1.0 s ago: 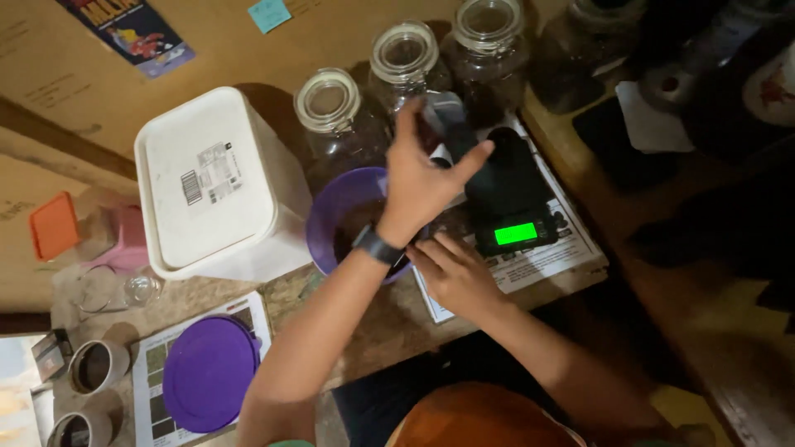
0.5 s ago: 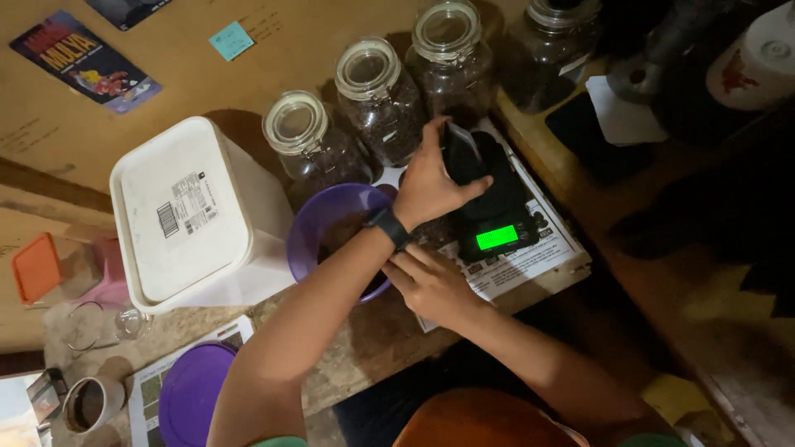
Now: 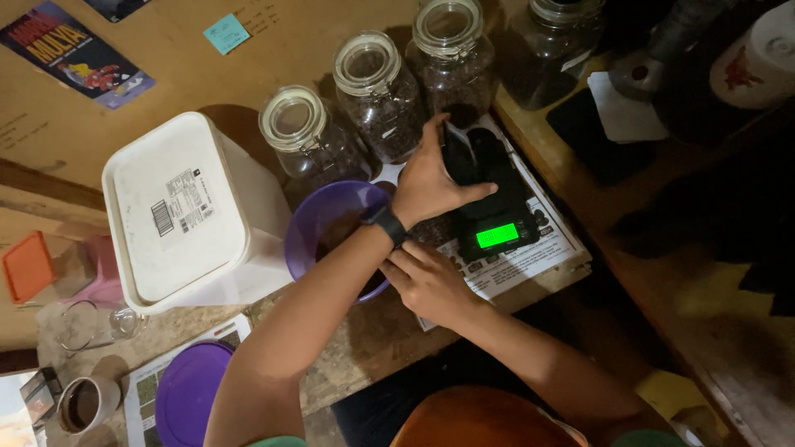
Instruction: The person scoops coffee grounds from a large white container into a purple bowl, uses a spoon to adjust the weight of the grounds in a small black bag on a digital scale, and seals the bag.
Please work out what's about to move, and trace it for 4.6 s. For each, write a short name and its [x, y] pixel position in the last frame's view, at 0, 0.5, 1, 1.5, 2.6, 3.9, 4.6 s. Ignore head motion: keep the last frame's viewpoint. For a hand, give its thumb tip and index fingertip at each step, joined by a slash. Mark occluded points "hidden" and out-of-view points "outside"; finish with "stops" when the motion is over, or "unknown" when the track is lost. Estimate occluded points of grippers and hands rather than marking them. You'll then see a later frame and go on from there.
small black bag: [462, 159] [463, 159] [385, 136] [319, 376] [375, 344] stops
left hand: [496, 189]/[449, 113] [495, 192]/[448, 113] [432, 159]/[365, 92] [363, 371]/[274, 350] [387, 352]/[348, 327] [381, 352]/[339, 318] [386, 347]/[351, 315]
right hand: [386, 263]/[382, 264] [390, 264]/[379, 263] [382, 266]/[383, 244] [373, 373]/[360, 343] [402, 335]/[400, 331] [404, 331]/[397, 308] [399, 338]/[410, 334]

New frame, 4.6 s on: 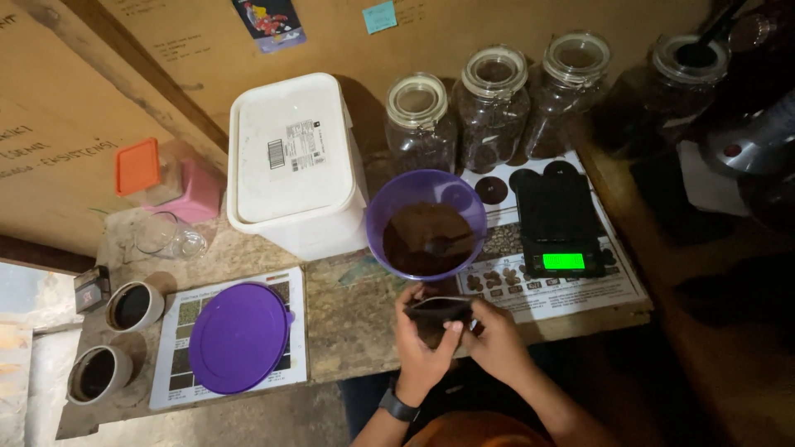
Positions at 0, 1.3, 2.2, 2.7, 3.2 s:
small black bag: [439, 318] [518, 272] [526, 285] [560, 297] [660, 343]
left hand: [454, 320]/[423, 283] [545, 293]/[510, 262] [539, 295]/[516, 271] [558, 296]/[557, 293] [674, 350]/[654, 336]
right hand: [451, 325]/[463, 324] [521, 288]/[530, 272] [543, 289]/[550, 272] [567, 289]/[558, 288] [686, 345]/[677, 343]

